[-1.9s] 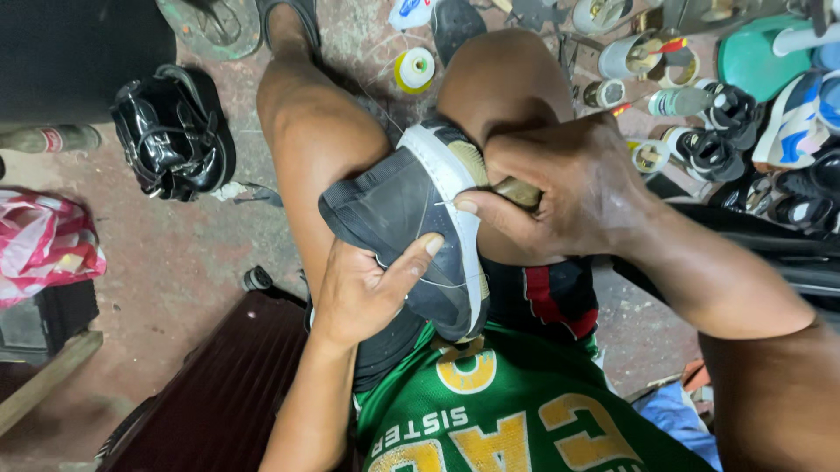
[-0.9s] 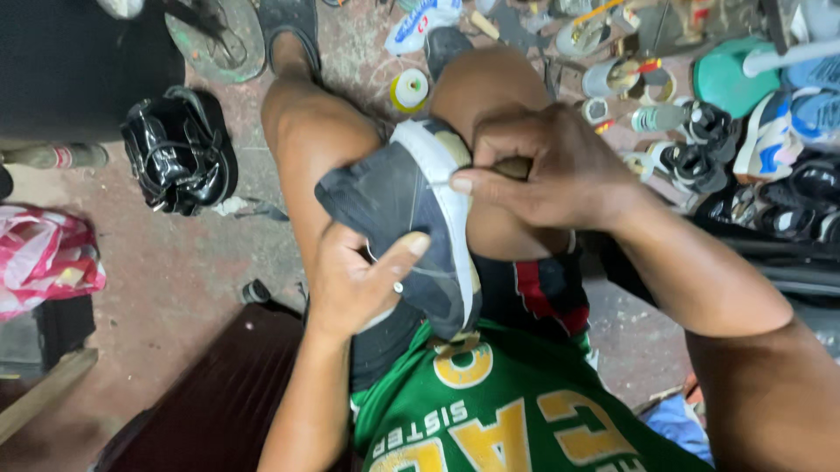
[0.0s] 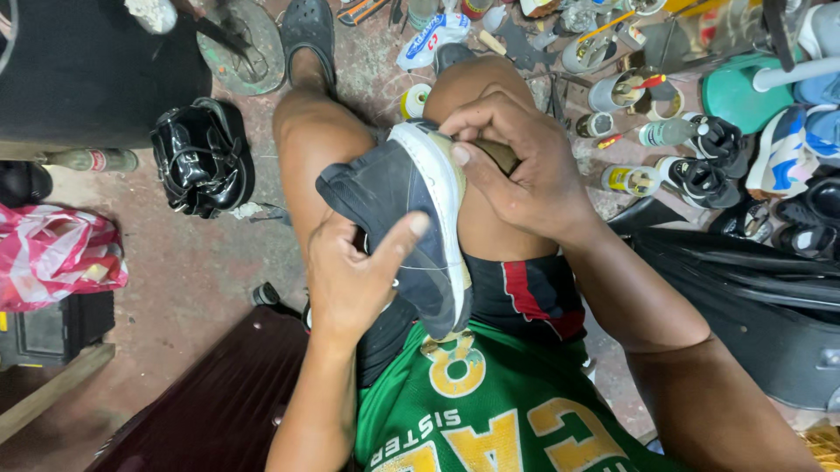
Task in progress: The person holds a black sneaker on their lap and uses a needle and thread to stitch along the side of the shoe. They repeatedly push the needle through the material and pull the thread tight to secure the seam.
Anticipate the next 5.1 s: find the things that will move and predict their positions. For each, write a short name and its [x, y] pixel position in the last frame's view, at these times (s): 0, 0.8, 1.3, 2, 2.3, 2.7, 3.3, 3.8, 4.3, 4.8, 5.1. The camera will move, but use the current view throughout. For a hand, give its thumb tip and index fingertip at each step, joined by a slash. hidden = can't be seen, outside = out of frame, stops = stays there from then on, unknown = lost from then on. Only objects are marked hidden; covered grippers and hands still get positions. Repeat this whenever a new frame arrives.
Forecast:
black sneaker with white sole: [404, 212] [422, 207] [413, 206] [411, 207] [409, 206] [408, 207] [403, 205] [401, 204] [414, 210] [430, 189] [429, 182]
stitching awl with wooden handle: [491, 152] [535, 209] [524, 204] [516, 174] [514, 165] [506, 181] [510, 176] [504, 175] [548, 200] [560, 210] [554, 210]
left hand: [410, 228]/[398, 202] [442, 239]/[441, 215] [434, 237]/[432, 214] [429, 234]/[429, 212] [427, 234]/[428, 208] [430, 235]/[428, 207] [425, 231]/[424, 200] [420, 231]/[420, 194] [433, 240]/[431, 205] [449, 238]/[455, 205] [452, 230]/[457, 192]
right hand: [457, 150]/[452, 132] [503, 206]/[497, 190] [501, 201]/[486, 185] [492, 186]/[498, 176] [480, 188]/[498, 179] [471, 196]/[501, 184] [478, 196]/[496, 197] [472, 192]/[487, 188] [509, 201]/[501, 181] [523, 204]/[510, 188] [523, 202]/[510, 189]

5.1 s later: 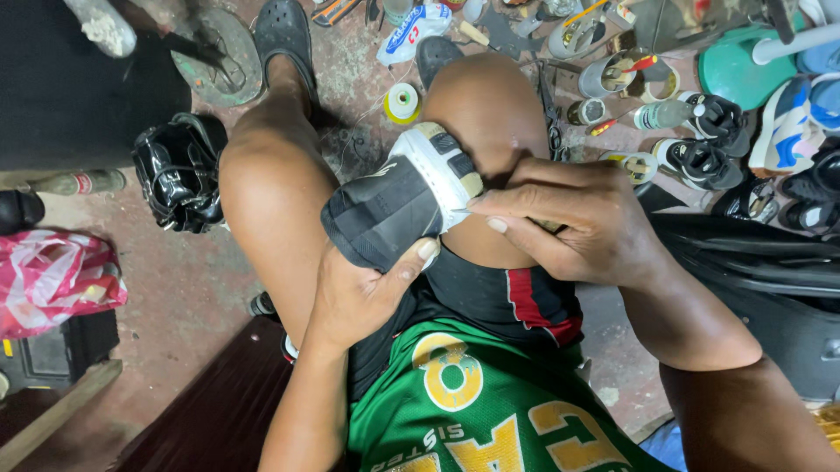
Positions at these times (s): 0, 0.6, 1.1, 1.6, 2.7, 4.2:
black sneaker with white sole: [400, 199] [395, 198] [389, 196] [382, 198] [385, 205] [378, 205]
stitching awl with wooden handle: [532, 222] [515, 222] [510, 207] [501, 193] [499, 196] [497, 231]
left hand: [428, 247]/[430, 208] [423, 241]/[421, 204] [414, 237]/[415, 205] [408, 237]/[411, 205] [404, 242]/[408, 217] [410, 241]/[405, 207]
right hand: [500, 213]/[484, 202] [486, 215]/[473, 202] [481, 207]/[484, 199] [467, 208]/[477, 198] [464, 219]/[480, 215] [477, 230]/[451, 210]

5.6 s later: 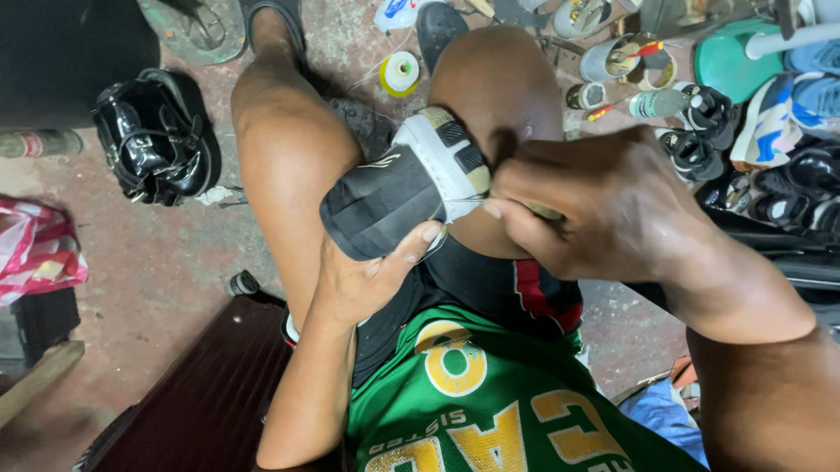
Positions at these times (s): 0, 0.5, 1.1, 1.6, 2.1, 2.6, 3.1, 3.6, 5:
stitching awl with wooden handle: [532, 208] [526, 183] [527, 188] [544, 224] [545, 223] [543, 217] [536, 185] [536, 180] [527, 182]
left hand: [436, 225]/[438, 201] [435, 224]/[434, 200] [436, 224]/[434, 199] [436, 236]/[435, 213] stops
right hand: [503, 203]/[520, 200] [492, 207]/[505, 203] [494, 207]/[502, 200] [515, 218]/[496, 200] [517, 216]/[496, 194] [515, 213]/[505, 196] [500, 201]/[509, 198] [501, 204]/[516, 204] [494, 201]/[507, 197]

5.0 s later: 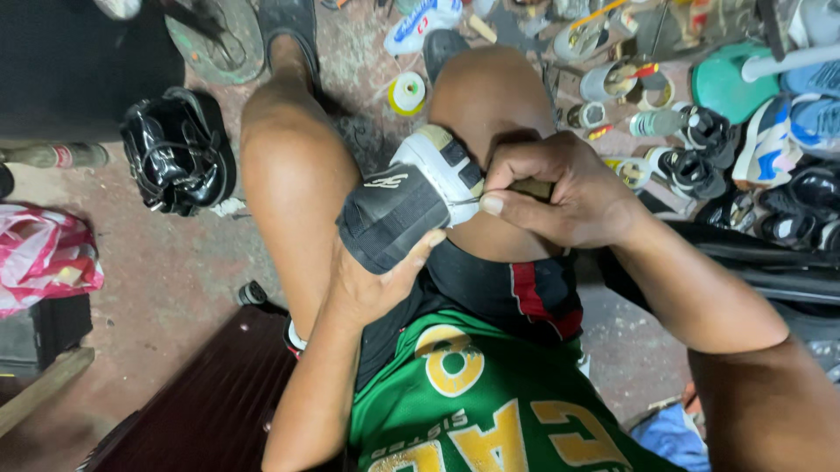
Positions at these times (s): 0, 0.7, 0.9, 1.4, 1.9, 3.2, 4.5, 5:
black sneaker with white sole: [408, 199] [424, 207] [425, 208] [423, 208] [419, 207] [419, 210] stops
stitching awl with wooden handle: [522, 189] [557, 228] [554, 231] [521, 228] [496, 201] [534, 194] [488, 216] [524, 214]
left hand: [434, 238]/[436, 219] [446, 253]/[453, 229] [450, 250]/[449, 226] [446, 252]/[451, 229] [438, 251]/[446, 228] [440, 253]/[444, 230] [429, 255]/[441, 238] [431, 256]/[440, 235]
right hand: [491, 206]/[504, 204] [528, 217]/[506, 205] [528, 219]/[505, 206] [526, 226]/[502, 211] [520, 214]/[529, 215] [498, 214]/[526, 210] [494, 223]/[529, 219] [482, 217]/[527, 214]

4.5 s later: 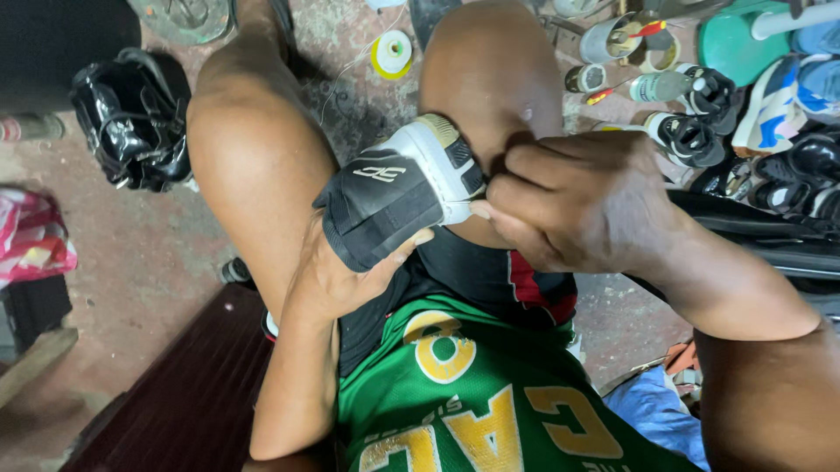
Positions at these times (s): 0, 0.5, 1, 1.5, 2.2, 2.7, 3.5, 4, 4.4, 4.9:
black sneaker with white sole: [399, 190] [394, 189] [395, 190] [400, 192] [399, 190] [399, 191] [399, 189] [400, 176] [396, 161] [411, 113]
stitching awl with wooden handle: [478, 198] [518, 195] [519, 186] [518, 199] [516, 205] [523, 215] [531, 191] [526, 199] [620, 125] [624, 186]
left hand: [414, 239]/[426, 221] [417, 240]/[426, 218] [415, 239]/[425, 221] [417, 239]/[428, 221] [422, 238]/[426, 210] [427, 241]/[427, 213] [426, 237]/[431, 210] [428, 231]/[433, 195] [434, 238]/[430, 194] [458, 228]/[455, 182]
right hand: [485, 206]/[524, 201] [472, 199]/[522, 195] [476, 198]/[524, 194] [476, 203]/[516, 199] [474, 205]/[516, 204] [489, 208]/[530, 206] [489, 202]/[522, 209] [489, 204]/[508, 207] [605, 127]/[596, 131] [584, 174]/[567, 144]

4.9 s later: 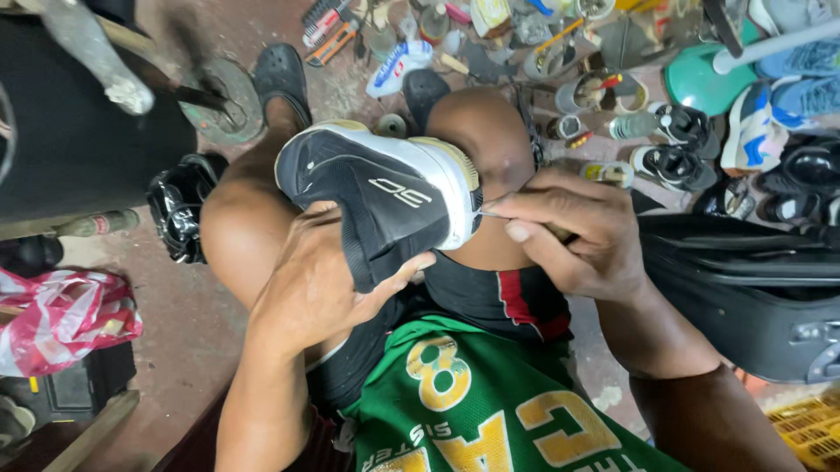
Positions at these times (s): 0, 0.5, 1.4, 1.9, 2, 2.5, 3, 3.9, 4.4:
black sneaker with white sole: [381, 194] [398, 193] [393, 194] [392, 195] [393, 197] [394, 198] [395, 199] [390, 201] [354, 209]
stitching awl with wooden handle: [545, 227] [537, 247] [527, 249] [527, 224] [527, 229] [522, 226] [518, 235] [536, 238] [525, 195]
left hand: [424, 269]/[417, 236] [435, 252]/[427, 223] [436, 251]/[424, 226] [429, 260]/[428, 230] [429, 259]/[426, 228] [431, 258]/[424, 229] [431, 257]/[428, 228] [419, 268]/[427, 238] [380, 342]/[362, 339]
right hand: [516, 221]/[496, 201] [510, 229]/[485, 211] [511, 237]/[484, 219] [488, 219]/[489, 210] [488, 221]/[488, 213] [493, 229]/[498, 226] [487, 237]/[495, 235] [511, 252]/[514, 241] [512, 168]/[477, 161]

